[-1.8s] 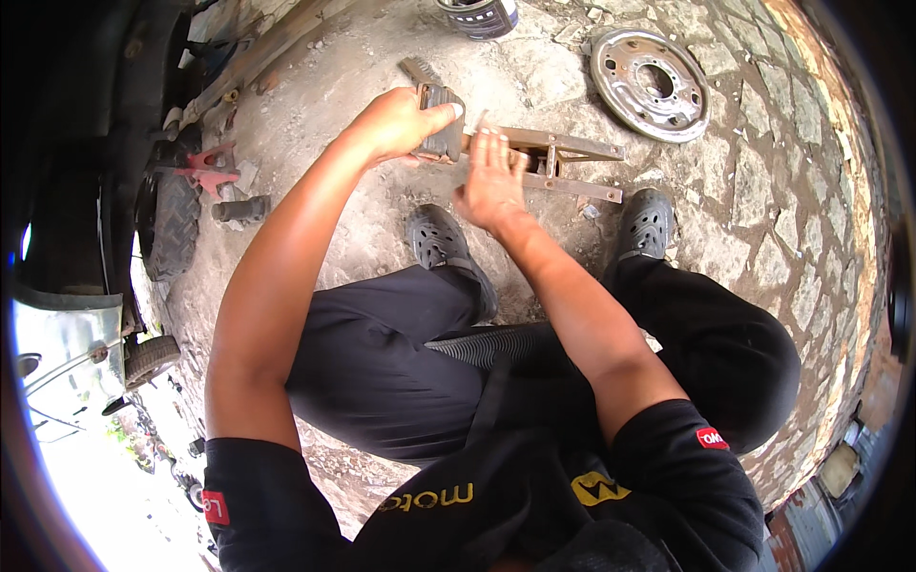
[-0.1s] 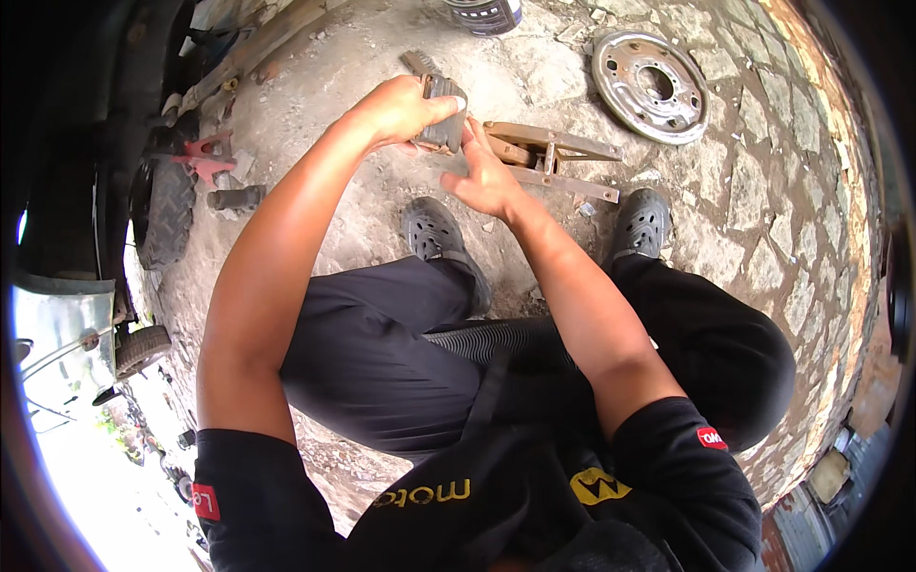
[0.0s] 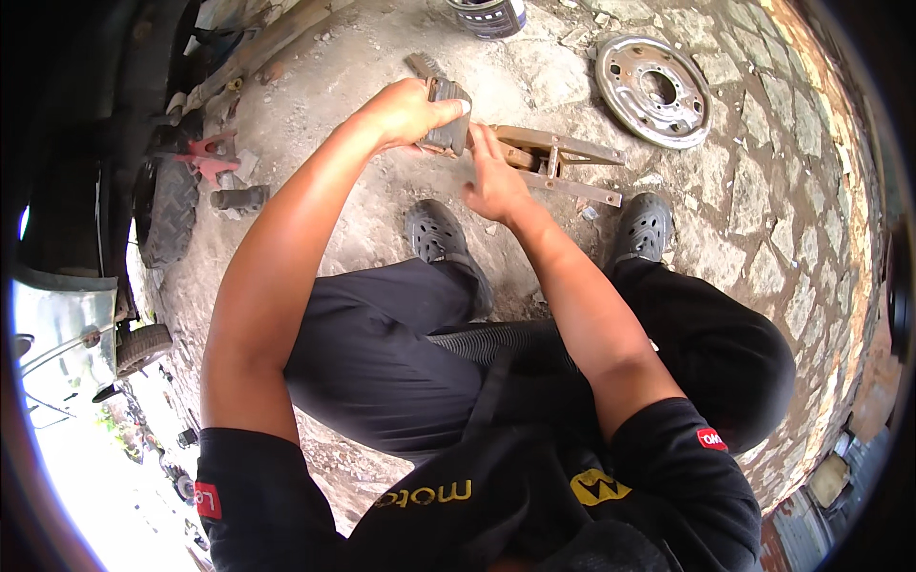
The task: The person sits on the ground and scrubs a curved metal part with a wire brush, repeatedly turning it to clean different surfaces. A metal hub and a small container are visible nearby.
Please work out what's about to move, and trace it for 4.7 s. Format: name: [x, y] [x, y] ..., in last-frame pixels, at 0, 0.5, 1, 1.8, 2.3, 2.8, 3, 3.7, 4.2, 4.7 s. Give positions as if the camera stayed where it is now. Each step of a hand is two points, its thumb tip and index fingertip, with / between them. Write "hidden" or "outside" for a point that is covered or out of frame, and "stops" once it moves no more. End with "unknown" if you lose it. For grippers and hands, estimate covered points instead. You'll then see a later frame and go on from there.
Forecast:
small piece of sandpaper: [478, 129] [488, 126] [485, 121] [481, 112] stops
left hand: [467, 106]/[455, 112] [463, 108]/[448, 107] [462, 109]/[450, 101] [465, 103]/[450, 95] [465, 104]/[449, 102] [468, 104]/[448, 93] stops

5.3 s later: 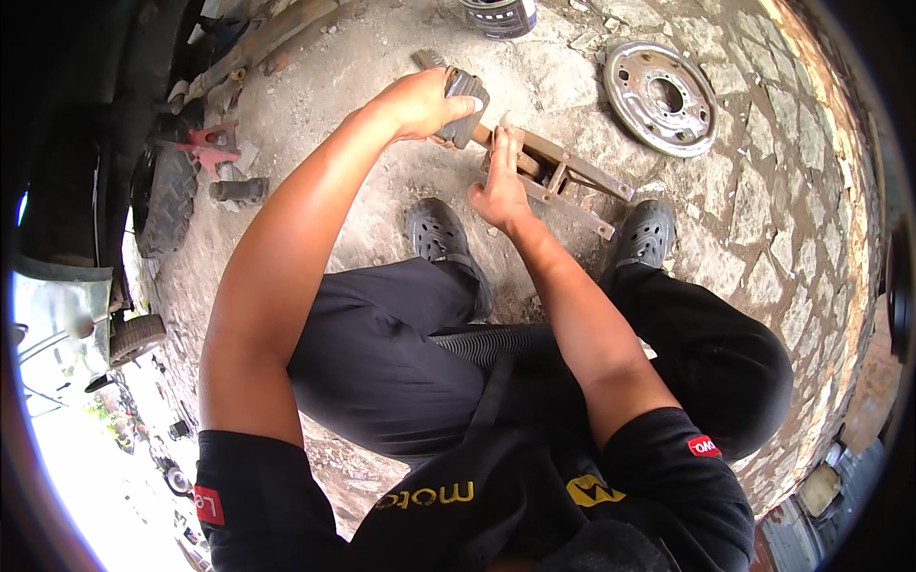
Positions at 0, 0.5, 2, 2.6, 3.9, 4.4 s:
left hand: [475, 106]/[459, 97] [470, 108]/[453, 97] [453, 117]/[444, 95] stops
right hand: [471, 183]/[502, 126] [465, 185]/[486, 123] [464, 170]/[476, 121] [459, 168]/[466, 115] [484, 173]/[499, 126] [456, 168]/[476, 117]

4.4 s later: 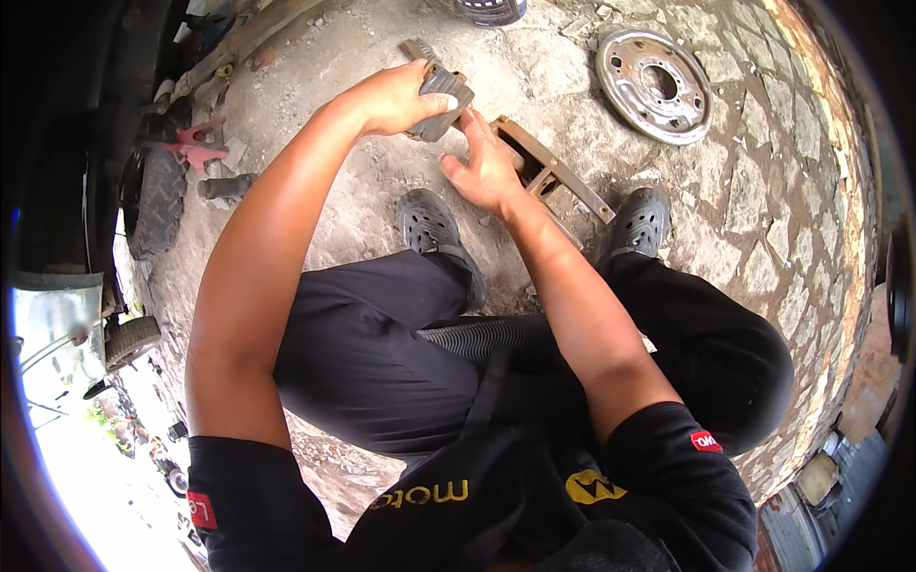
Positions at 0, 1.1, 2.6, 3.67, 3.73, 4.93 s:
left hand: [444, 103]/[431, 82] [456, 101]/[431, 82] [464, 90]/[435, 88] [468, 105]/[441, 90] stops
right hand: [449, 159]/[468, 108] [447, 159]/[470, 105] [475, 139]/[479, 110] [463, 169]/[477, 126] [472, 172]/[487, 128] [482, 157]/[485, 116]

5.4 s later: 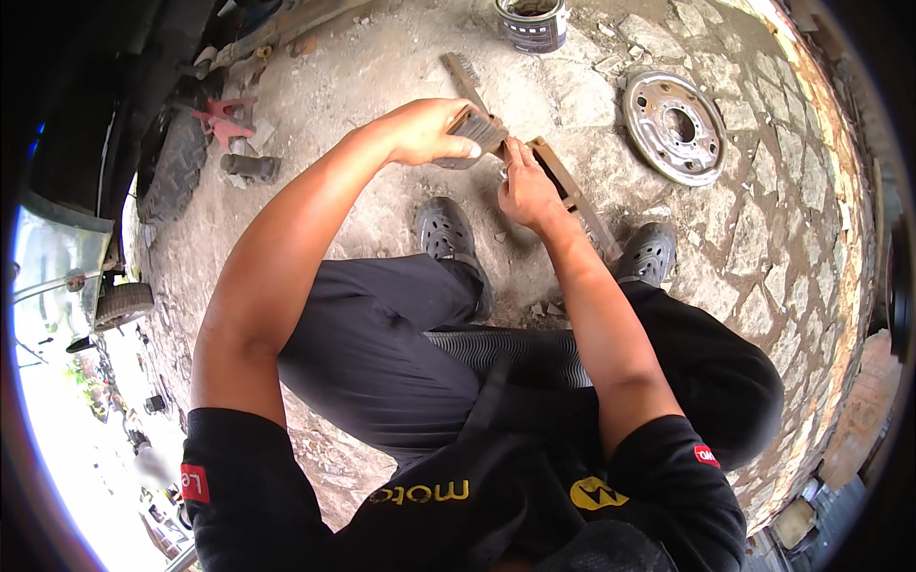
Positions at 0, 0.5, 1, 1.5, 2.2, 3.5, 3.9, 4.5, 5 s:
rusty metal pedal assembly: [545, 164] [539, 178] [532, 164] [576, 181] [575, 188] [573, 186] [580, 204] [580, 192] [572, 189]
small piece of sandpaper: [499, 138] [489, 129] [540, 122] hidden hidden hidden hidden hidden hidden
left hand: [474, 152]/[478, 126] [447, 170]/[466, 140] [471, 157]/[503, 136] [539, 112]/[590, 96] [591, 121]/[571, 106] [583, 116]/[557, 99] [597, 133]/[570, 130] [588, 120]/[567, 112] [575, 114]/[562, 110]
right hand: [508, 180]/[511, 134] [486, 187]/[500, 127] [536, 172]/[540, 122] [587, 171]/[608, 136] [579, 176]/[587, 167] [607, 173]/[597, 190] [620, 180]/[595, 190] [576, 251]/[586, 205] [561, 221]/[594, 189]

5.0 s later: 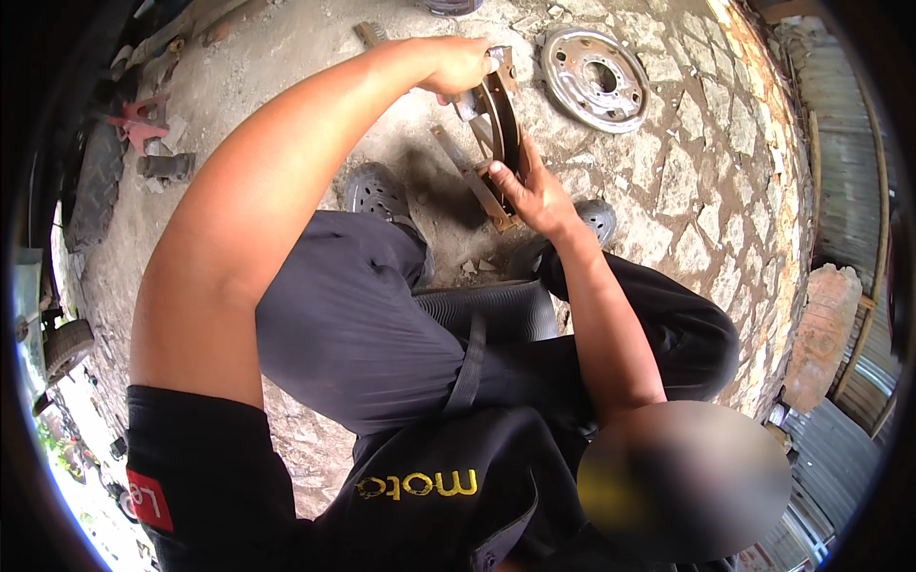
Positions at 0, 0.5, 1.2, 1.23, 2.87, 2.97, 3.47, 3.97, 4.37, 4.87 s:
left hand: [495, 64]/[481, 63] [490, 67]/[472, 61] [482, 68]/[460, 66] [483, 66]/[461, 65] [475, 69]/[448, 73] [471, 69]/[445, 71] [475, 66]/[449, 66] [482, 66]/[456, 66] [474, 63]/[451, 59] [472, 63]/[448, 56]
right hand: [486, 170]/[516, 140] [531, 138]/[510, 142] [527, 136]/[508, 141] [528, 135]/[510, 139] [506, 130]/[513, 130] [497, 140]/[511, 144] [510, 122]/[512, 120] [511, 139]/[513, 143] [521, 127]/[506, 138] [532, 126]/[513, 139]

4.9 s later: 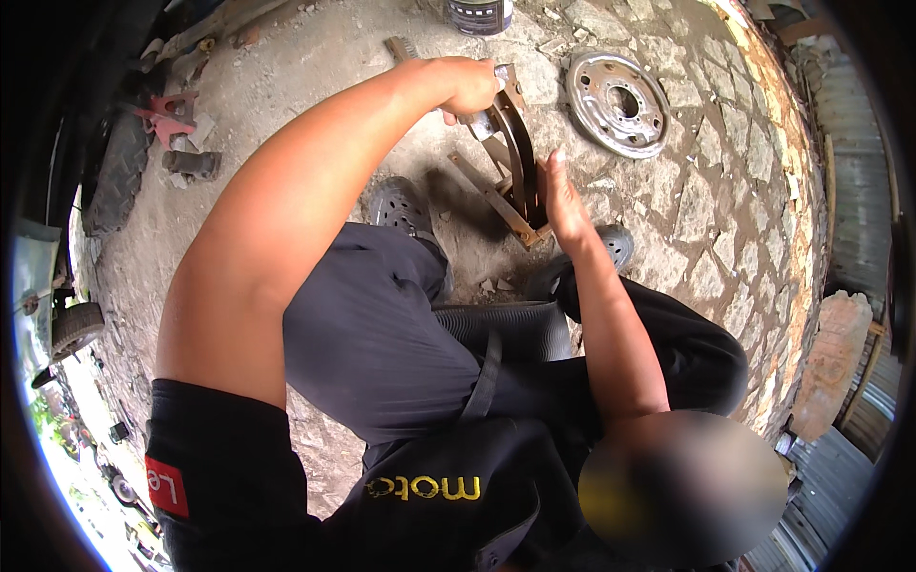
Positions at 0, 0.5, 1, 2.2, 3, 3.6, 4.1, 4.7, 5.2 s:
right hand: [559, 150]/[538, 162] [550, 148]/[535, 158] [538, 157]/[536, 160] [541, 149]/[531, 152] [536, 153]/[536, 159] [546, 144]/[535, 149] [543, 153]/[541, 164] [542, 148]/[540, 156] [540, 140]/[529, 150]

